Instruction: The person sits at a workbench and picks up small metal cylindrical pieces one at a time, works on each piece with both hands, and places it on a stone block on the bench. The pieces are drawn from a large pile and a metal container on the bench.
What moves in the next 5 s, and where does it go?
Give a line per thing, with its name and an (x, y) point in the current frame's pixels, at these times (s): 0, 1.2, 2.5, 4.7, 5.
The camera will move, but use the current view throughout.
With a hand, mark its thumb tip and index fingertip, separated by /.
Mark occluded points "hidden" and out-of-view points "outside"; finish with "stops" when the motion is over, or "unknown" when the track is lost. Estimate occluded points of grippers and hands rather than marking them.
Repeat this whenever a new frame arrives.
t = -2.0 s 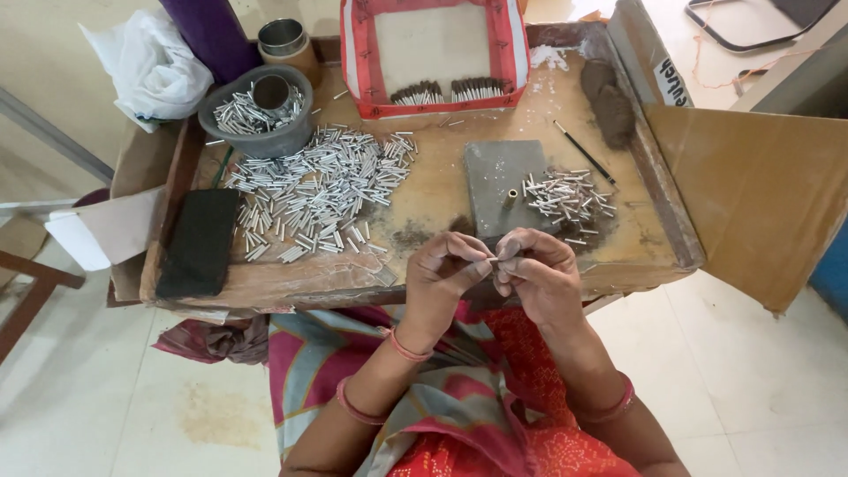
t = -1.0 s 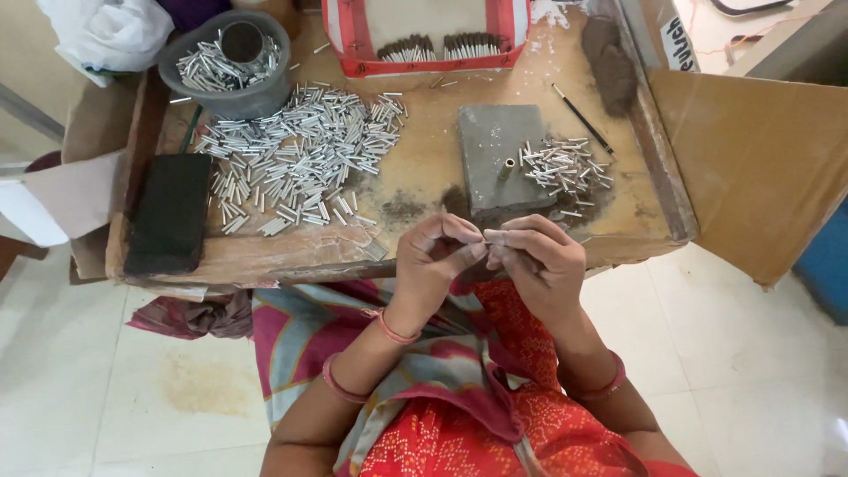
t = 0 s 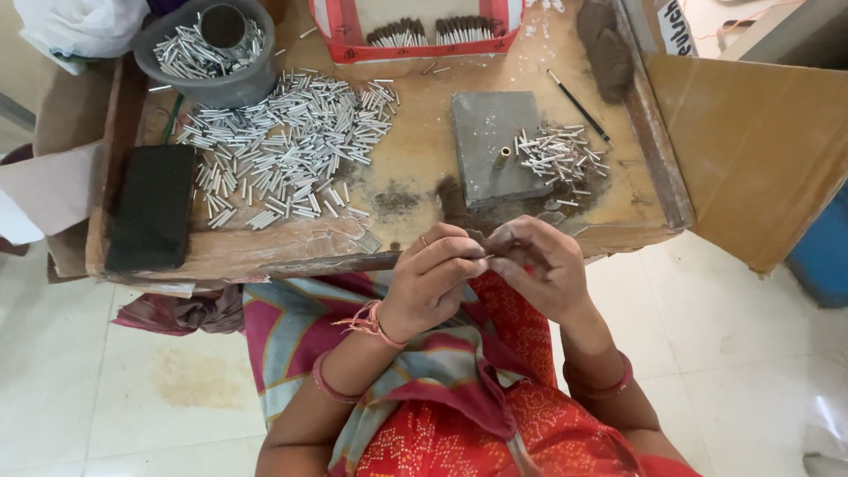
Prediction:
small silver metal tube: (488, 257) (450, 232) (453, 240) hidden hidden
left hand: (464, 267)/(477, 263) (442, 237)/(438, 233) (442, 236)/(439, 243) unknown
right hand: (501, 259)/(506, 230) (464, 234)/(461, 226) (468, 238)/(468, 234) (497, 206)/(495, 203) (476, 237)/(476, 236)

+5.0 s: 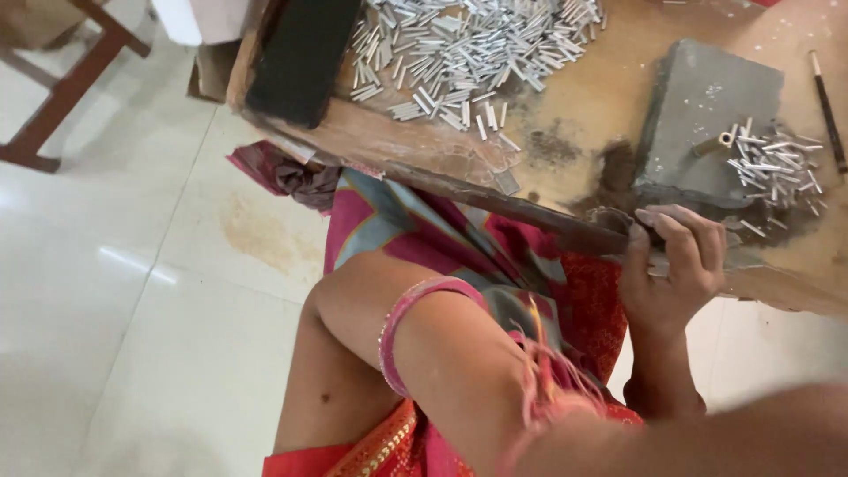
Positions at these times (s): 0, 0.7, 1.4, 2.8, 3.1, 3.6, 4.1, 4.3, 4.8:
tuft of brown bristles: hidden hidden hidden hidden (649, 240) (656, 243) (618, 199) (592, 176) (626, 228)
left hand: outside (608, 102)/(641, 105) (611, 144)/(613, 139) (647, 128)/(642, 123) (632, 236)/(672, 228) (634, 234)/(661, 231) (596, 205)/(616, 200) (574, 167)/(579, 164) (608, 231)/(603, 227)
right hand: (639, 224)/(642, 223) (602, 194)/(613, 177) (614, 180)/(617, 171) (612, 234)/(623, 229) (645, 247)/(643, 236) (623, 259)/(660, 233) (681, 235)/(679, 233) (615, 204)/(626, 192) (616, 244)/(641, 231)

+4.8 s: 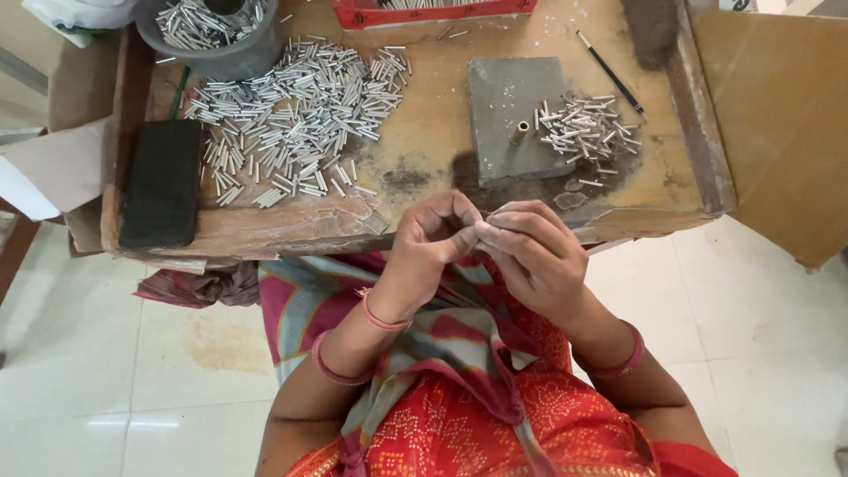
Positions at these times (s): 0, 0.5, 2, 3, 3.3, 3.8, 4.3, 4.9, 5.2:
small silver metal tube: hidden hidden (507, 237) (519, 238) (515, 237) (519, 236) (526, 243) (535, 247) (537, 249)
tuft of brown bristles: (481, 223) (511, 215) (511, 238) (526, 240) (522, 240) (530, 237) hidden hidden hidden
left hand: (477, 229)/(470, 228) (356, 173)/(340, 159) (497, 246)/(509, 233) (510, 243)/(500, 239) (508, 243)/(499, 239) (509, 240)/(499, 236) (519, 240)/(512, 245) (524, 246)/(516, 249) (529, 245)/(516, 256)
right hand: (475, 241)/(482, 224) (511, 215)/(516, 205) (529, 235)/(528, 233) (538, 242)/(538, 237) (531, 238)/(535, 233) (531, 244)/(537, 219) (530, 245)/(537, 240) (543, 244)/(551, 240) (541, 248)/(549, 245)

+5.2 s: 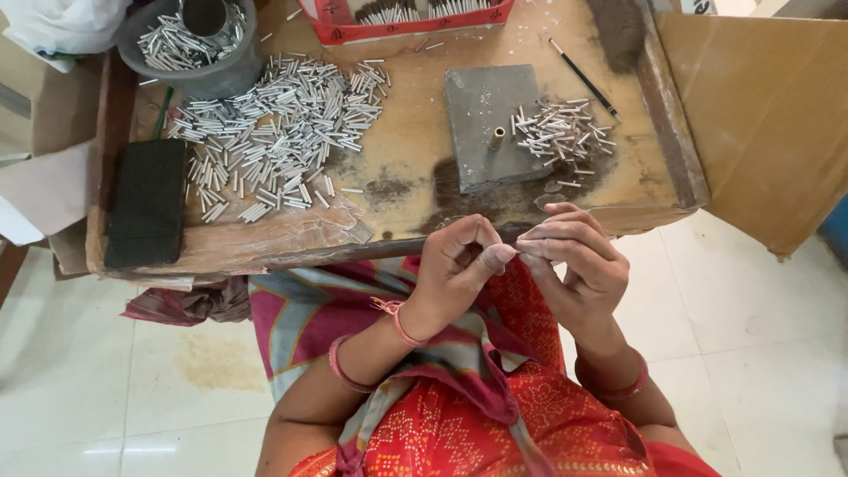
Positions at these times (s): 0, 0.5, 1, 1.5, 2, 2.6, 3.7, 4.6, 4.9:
small silver metal tube: (515, 250) (514, 251) (514, 251) (516, 255) (499, 243) (496, 243) (482, 233) (491, 246) (488, 243)
left hand: (508, 248)/(497, 259) (512, 256)/(501, 258) (508, 250)/(498, 262) (513, 256)/(498, 265) (487, 241)/(474, 248) (485, 245)/(474, 251) (478, 236)/(468, 247) (490, 248)/(479, 257) (486, 247)/(475, 258)
right hand: (519, 250)/(526, 245) (521, 252)/(525, 249) (524, 254)/(527, 249) (519, 263)/(522, 252) (511, 269)/(549, 219) (490, 283)/(542, 221) (473, 283)/(493, 234) (496, 250)/(501, 238) (491, 254)/(494, 239)

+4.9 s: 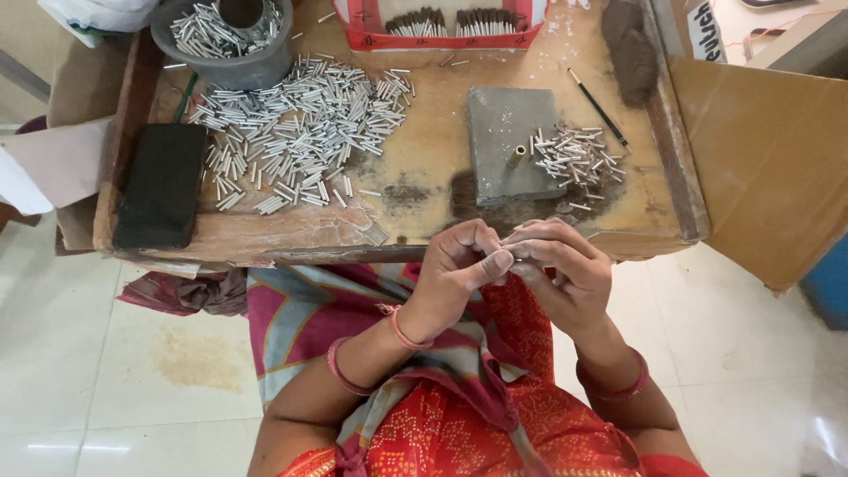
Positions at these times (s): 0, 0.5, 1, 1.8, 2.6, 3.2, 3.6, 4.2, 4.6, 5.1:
small silver metal tube: (509, 250) (493, 240) (499, 250) (485, 243) (485, 245) (483, 245) (485, 244) (486, 246) (492, 242) (519, 260)
left hand: (507, 254)/(493, 264) (439, 194)/(425, 208) (441, 191)/(425, 196) (454, 201)/(439, 203) (459, 209)/(445, 208) (460, 209)/(446, 207) (461, 210)/(449, 207) (462, 212)/(450, 210) (454, 203)/(443, 203) (520, 266)/(510, 259)
right hand: (510, 261)/(515, 247) (511, 241)/(508, 232) (493, 242)/(492, 235) (489, 244)/(491, 237) (492, 246)/(492, 241) (491, 247)/(493, 242) (492, 248)/(494, 243) (494, 249)/(494, 244) (501, 248)/(503, 244) (511, 266)/(522, 265)

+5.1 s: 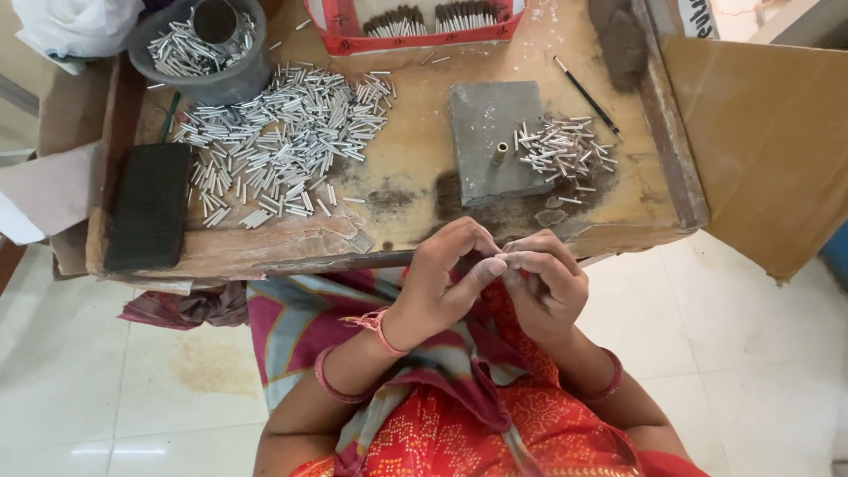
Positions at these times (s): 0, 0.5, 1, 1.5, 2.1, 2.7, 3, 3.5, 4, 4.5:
small silver metal tube: (504, 257) (507, 255) (504, 225) hidden hidden hidden hidden hidden hidden hidden
left hand: (504, 264)/(494, 257) (495, 254)/(485, 252) (498, 226)/(488, 234) (450, 183)/(444, 167) (434, 146)/(444, 141) (417, 143)/(439, 144) (430, 147)/(445, 147) (444, 149)/(456, 150) (426, 142)/(444, 141) (402, 131)/(430, 133)
right hand: (498, 263)/(508, 261) (503, 256)/(508, 246) (516, 221)/(513, 212) (534, 179)/(535, 174) (446, 213)/(443, 193) (424, 257)/(440, 232) (427, 263)/(420, 246) (451, 224)/(445, 215) (454, 212)/(448, 200) (446, 207)/(435, 192)

